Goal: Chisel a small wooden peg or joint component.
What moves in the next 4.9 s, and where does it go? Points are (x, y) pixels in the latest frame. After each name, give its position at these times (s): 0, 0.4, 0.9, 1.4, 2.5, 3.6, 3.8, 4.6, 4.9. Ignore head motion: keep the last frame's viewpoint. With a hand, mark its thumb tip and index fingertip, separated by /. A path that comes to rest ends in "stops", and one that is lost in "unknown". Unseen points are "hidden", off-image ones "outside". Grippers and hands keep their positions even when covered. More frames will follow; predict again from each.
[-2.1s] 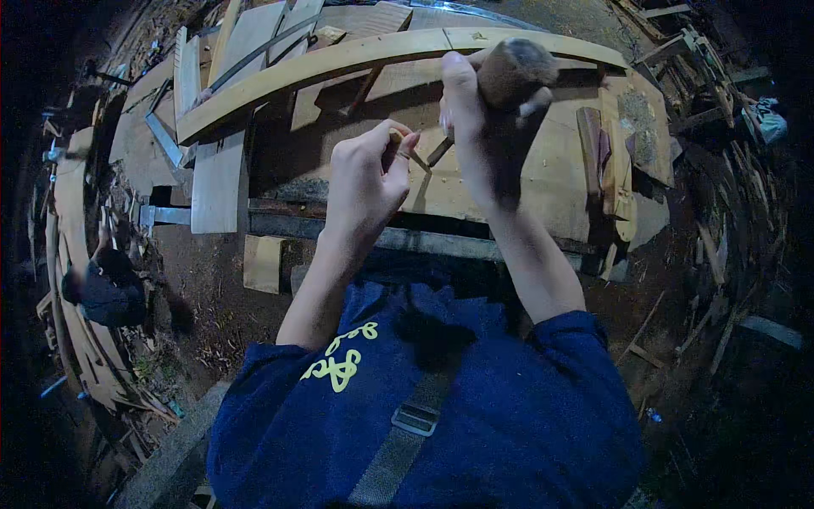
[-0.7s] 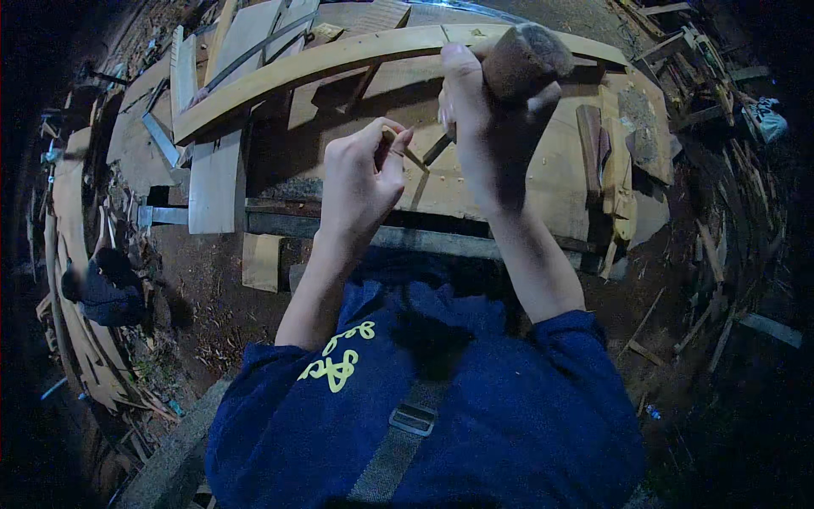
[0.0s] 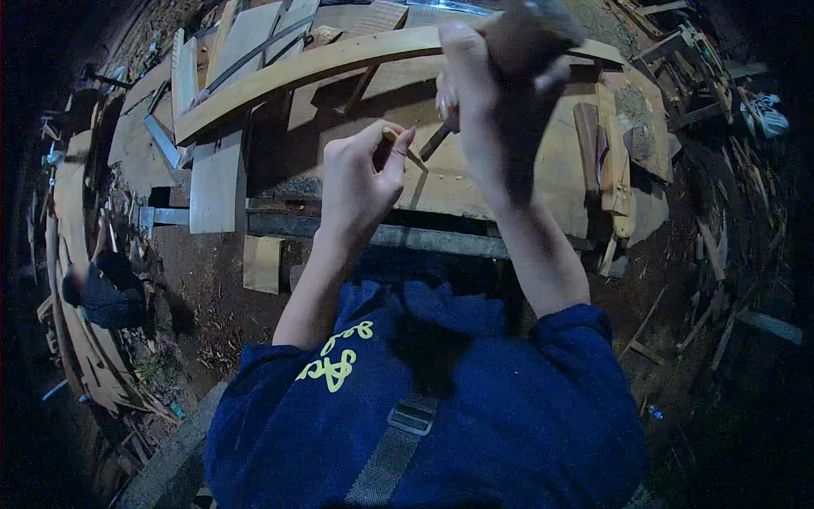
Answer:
wooden-handled chisel: (502, 66) (491, 82) (502, 68) (453, 80) (472, 82) (473, 85) (445, 91) (492, 94) (524, 78)
thin wooden peg stick: (404, 148) (405, 148) (395, 162) (398, 165) (403, 162) (405, 164) (406, 163) (400, 165) (404, 174)
left hand: (408, 134)/(400, 142) (411, 134)/(403, 144) (392, 157)/(392, 158) (395, 165)/(393, 165) (400, 160)/(401, 160) (405, 160)/(399, 167) (410, 158)/(408, 153) (399, 163)/(397, 163) (398, 177)/(397, 174)
right hand: (429, 51)/(441, 71) (431, 61)/(440, 85) (413, 68)/(415, 66) (398, 78)/(409, 83) (418, 67)/(423, 76) (396, 88)/(404, 84) (398, 88)/(408, 92) (440, 75)/(449, 92) (451, 62)/(459, 84)

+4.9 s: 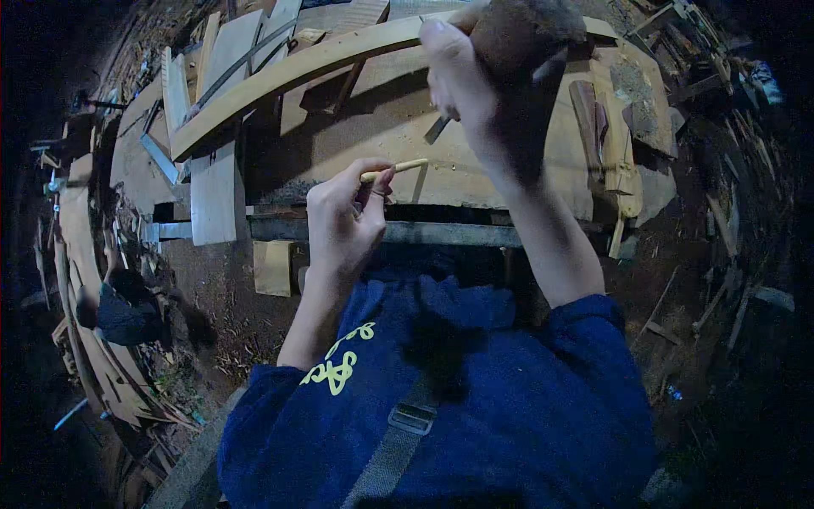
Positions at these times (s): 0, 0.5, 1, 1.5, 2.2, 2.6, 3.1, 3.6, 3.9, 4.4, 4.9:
wooden-handled chisel: (501, 57) (436, 76) (451, 65) (569, 93) (617, 204) (610, 201) (557, 180) (511, 185) (505, 183) (571, 193) (561, 188)
thin wooden peg stick: (394, 169) (394, 167) (399, 165) (374, 158) hidden hidden hidden (435, 95) (433, 100) (420, 144) (403, 150)
left hand: (388, 173)/(387, 169) (392, 169)/(392, 165) (395, 167)/(395, 164) (350, 153)/(356, 155) unknown
right hand: (422, 50)/(434, 72) (382, 84)/(392, 72) (373, 82)/(387, 76) (550, 47)/(552, 64) (593, 167)/(590, 176) (581, 168)/(583, 176) (521, 159)/(518, 157) (462, 176)/(469, 185) (461, 169)/(462, 172) (542, 159)/(551, 171) (537, 148)/(534, 158)

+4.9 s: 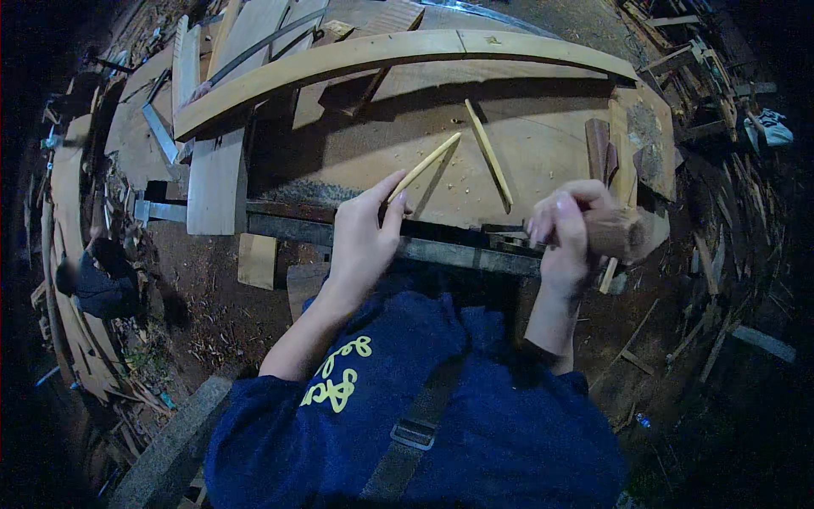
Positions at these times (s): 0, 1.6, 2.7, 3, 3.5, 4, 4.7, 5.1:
wooden-handled chisel: (579, 233) (567, 205) (538, 183) (594, 157) (564, 138) (522, 113) (542, 133) (582, 135)
thin wooden peg stick: (422, 167) (539, 194) (404, 176) (395, 172) (413, 177) (394, 177) (409, 172) (419, 168)
right hand: (564, 192)/(558, 200) (528, 185)/(533, 181) (491, 155)/(501, 147) (571, 104)/(564, 130) (526, 79)/(528, 93) (445, 76)/(473, 85) (484, 65)/(491, 81) (547, 62)/(550, 89)

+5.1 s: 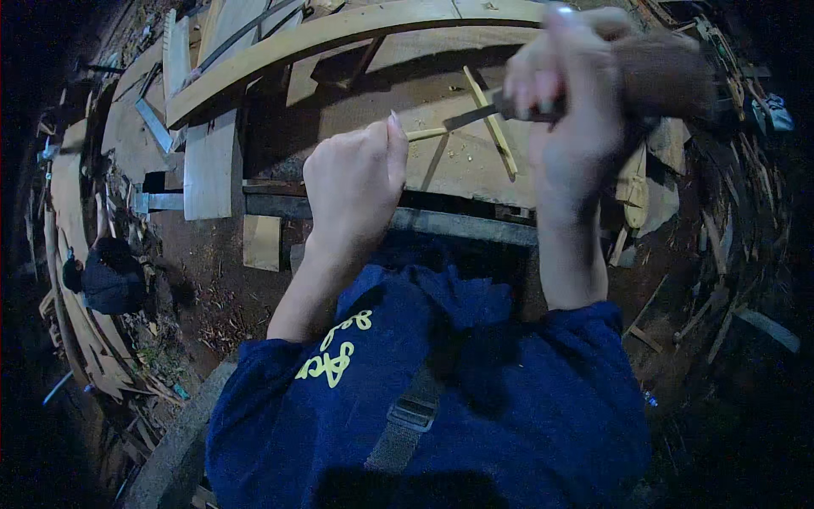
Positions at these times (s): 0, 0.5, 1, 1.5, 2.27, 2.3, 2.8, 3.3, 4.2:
wooden-handled chisel: (585, 87) (548, 69) (548, 76) (523, 59) (532, 63) (548, 63) (491, 59) (552, 64) (519, 63)
thin wooden peg stick: (415, 135) (423, 130) (435, 108) (411, 114) (423, 111) (423, 112) (429, 113) (423, 112) (410, 112)
left hand: (395, 122)/(380, 155) (409, 116)/(389, 144) (429, 112)/(436, 103) (387, 122)/(401, 109) (412, 112)/(420, 108) (413, 112)/(420, 108) (413, 117)/(425, 107) (412, 115)/(419, 108) (393, 120)/(404, 108)
right hand: (540, 10)/(547, 39) (480, 21)/(505, 33) (484, 32)/(493, 53) (471, 56)/(479, 60) (478, 26)/(472, 51) (479, 26)/(474, 49) (446, 38)/(453, 60) (494, 34)/(496, 54) (450, 34)/(457, 48)

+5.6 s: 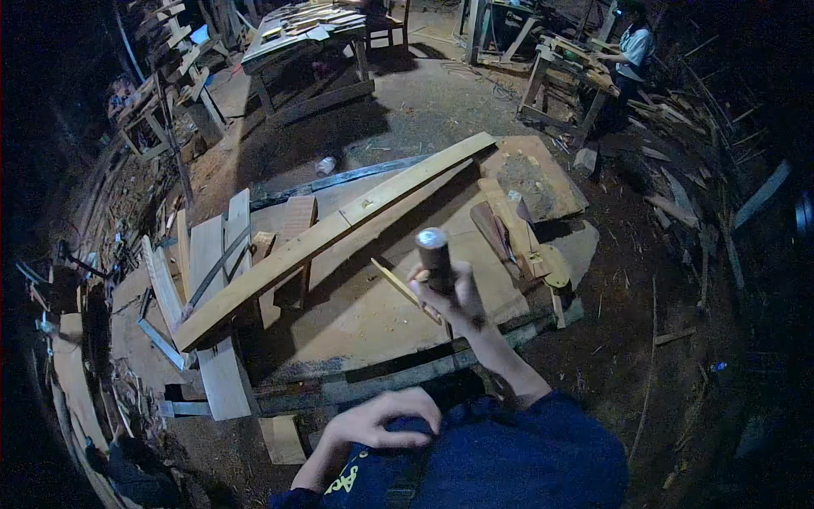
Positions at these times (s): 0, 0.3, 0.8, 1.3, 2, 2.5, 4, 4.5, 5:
wooden-handled chisel: (438, 270) (463, 286) (487, 284) (513, 290) (475, 295) (477, 298) (452, 318) (460, 309) (423, 338)
thin wooden peg stick: (424, 276) (447, 292) (467, 286) (485, 292) (448, 303) (455, 311) (434, 330) (445, 311) (409, 341)
left hand: (422, 431)/(431, 420) (440, 445)/(468, 423) (442, 417)/(452, 407) (411, 412)/(418, 403) (329, 490)/(352, 485) outside (517, 428)/(482, 429) (591, 452)/(553, 447) (573, 450)/(574, 449)
right hand: (411, 286)/(413, 284) (435, 298)/(437, 298) (457, 291)/(458, 286) (473, 298)/(474, 289) (436, 311)/(439, 303) (441, 318)/(442, 311) (428, 333)/(426, 319) (448, 321)/(443, 307) (423, 350)/(415, 335)

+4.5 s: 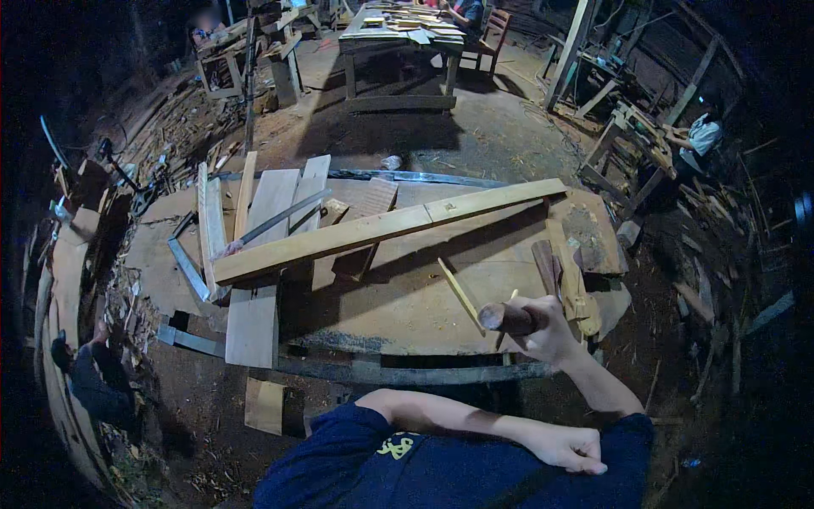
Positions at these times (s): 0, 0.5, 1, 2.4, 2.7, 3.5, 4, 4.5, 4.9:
wooden-handled chisel: (519, 322) (479, 340) (450, 304) (488, 295) (515, 281) (474, 269) (463, 268) (448, 266) (442, 267)
thin wooden peg stick: (505, 321) (465, 339) (448, 334) (406, 312) (402, 310) (391, 319) (395, 320) stops
left hand: (601, 471)/(565, 465) (571, 478)/(571, 479) (434, 346)/(433, 351) (405, 291)/(383, 298) (400, 296)/(382, 308) (383, 312)/(372, 328) (386, 310)/(375, 327) (392, 310)/(380, 326) (396, 309)/(384, 325)
right hand: (505, 331)/(505, 316) (474, 351)/(473, 335) (435, 317)/(436, 305) (468, 276)/(475, 284) (507, 257)/(503, 273) (448, 257)/(453, 275) (424, 262)/(431, 279) (408, 266)/(412, 270) (402, 273)/(412, 277)

